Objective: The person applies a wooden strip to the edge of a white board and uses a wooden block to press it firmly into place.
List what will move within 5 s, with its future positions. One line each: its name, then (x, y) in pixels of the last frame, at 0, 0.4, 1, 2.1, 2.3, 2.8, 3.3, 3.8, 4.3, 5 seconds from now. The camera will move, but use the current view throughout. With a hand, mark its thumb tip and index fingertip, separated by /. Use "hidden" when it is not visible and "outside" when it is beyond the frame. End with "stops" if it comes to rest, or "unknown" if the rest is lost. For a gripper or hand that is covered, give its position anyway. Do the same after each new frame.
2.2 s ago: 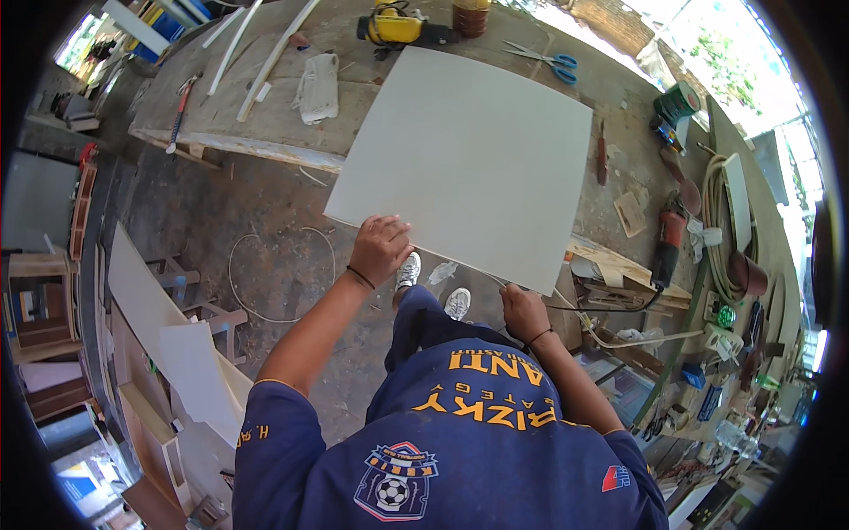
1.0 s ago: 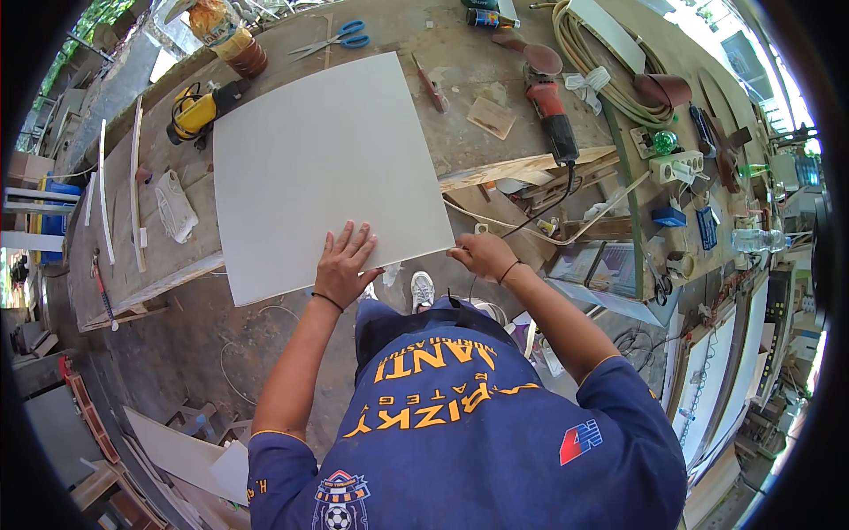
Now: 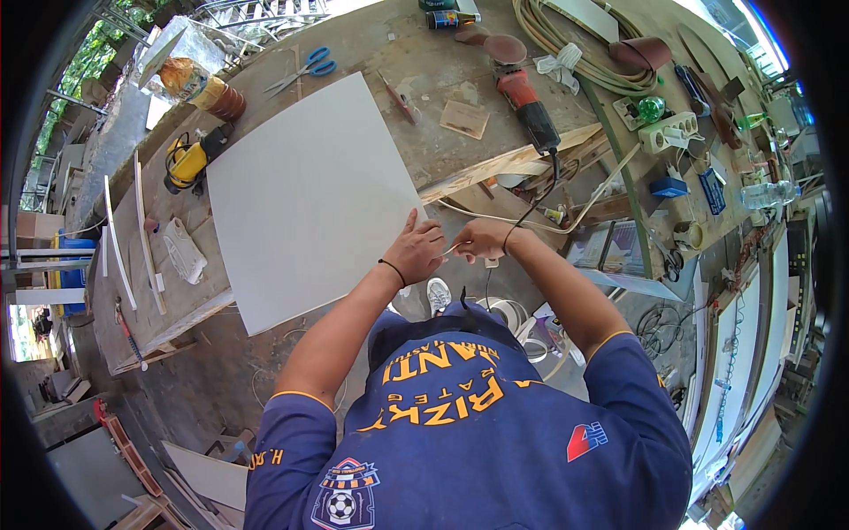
white square board: (316, 199) (314, 200) (306, 205) (307, 209) (305, 209) (305, 207) (315, 205) (301, 203) (249, 123) (279, 159)
long pale edge banding strip: (451, 249) (444, 253) (460, 326) (460, 326) (460, 326) (452, 302) (479, 339) (478, 337) (428, 281) (477, 295)
left hand: (440, 261)/(442, 246) (442, 257)/(441, 228) (353, 296)/(337, 291) (288, 313)/(288, 308) (266, 323)/(232, 335) (272, 332)/(250, 307) (246, 292)/(254, 293) (232, 290)/(254, 301) (184, 247)/(198, 240) (195, 263)/(203, 246)
right hand: (457, 254)/(457, 255) (455, 256)/(445, 224) (436, 265)/(401, 238) (447, 259)/(430, 217) (447, 259)/(433, 211) (452, 258)/(439, 225) (454, 261)/(450, 230) (453, 275)/(444, 242) (405, 190)/(399, 170) (412, 196)/(408, 182)

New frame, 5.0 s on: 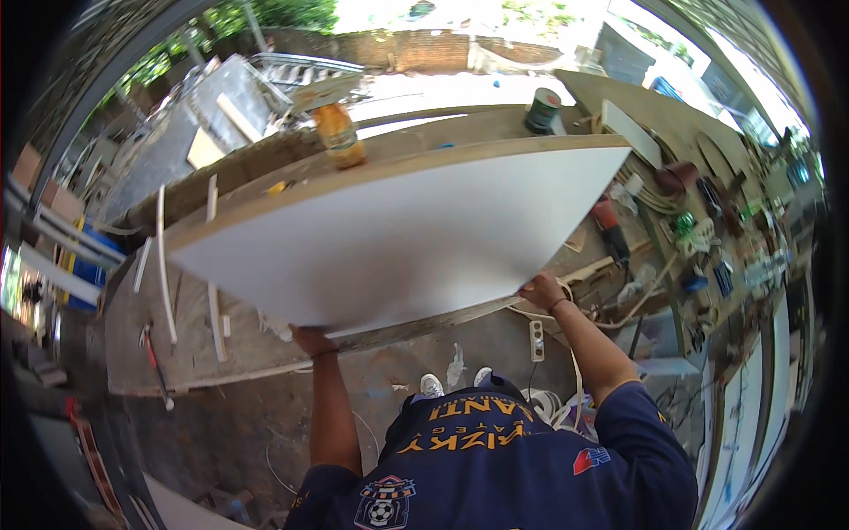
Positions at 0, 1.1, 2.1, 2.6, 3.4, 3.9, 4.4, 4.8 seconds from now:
white square board: (411, 238) (542, 271) (500, 251) (465, 260) (518, 252) (465, 255) (468, 294) (466, 282)
long pale edge banding strip: (576, 371) hidden (594, 394) stops
red utility knife: hidden (524, 205) (548, 305) (539, 296) (566, 306) (567, 308) (578, 336) (578, 320)
left hand: (289, 317)/(299, 302) (520, 280)/(485, 244) (484, 235)/(446, 168) (446, 212)/(404, 137) (509, 226)/(465, 182) (482, 135)/(436, 139) (490, 200)/(463, 208) (471, 187)/(442, 193)
right hand: (519, 293)/(517, 281) (507, 220)/(512, 203) (520, 330)/(530, 313) (517, 325)/(519, 310) (537, 330)/(546, 314) (540, 332)/(536, 323) (560, 363)/(563, 352) (557, 342)/(559, 335)

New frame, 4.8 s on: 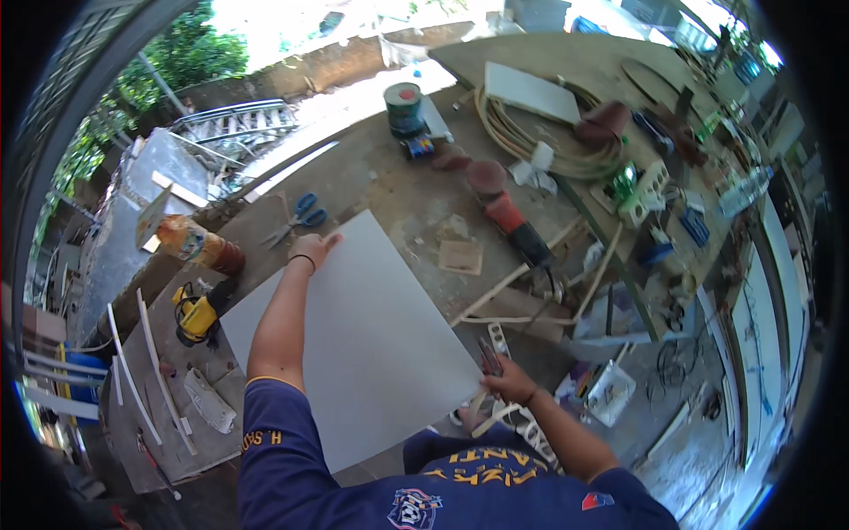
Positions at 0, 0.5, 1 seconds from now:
red utility knife: (491, 360) (494, 386) (491, 385)
left hand: (341, 234)/(321, 247) (473, 406)/(482, 373) (474, 404)/(484, 379)
right hand: (481, 381)/(486, 368) (477, 407)/(480, 395) (488, 400)/(500, 384)

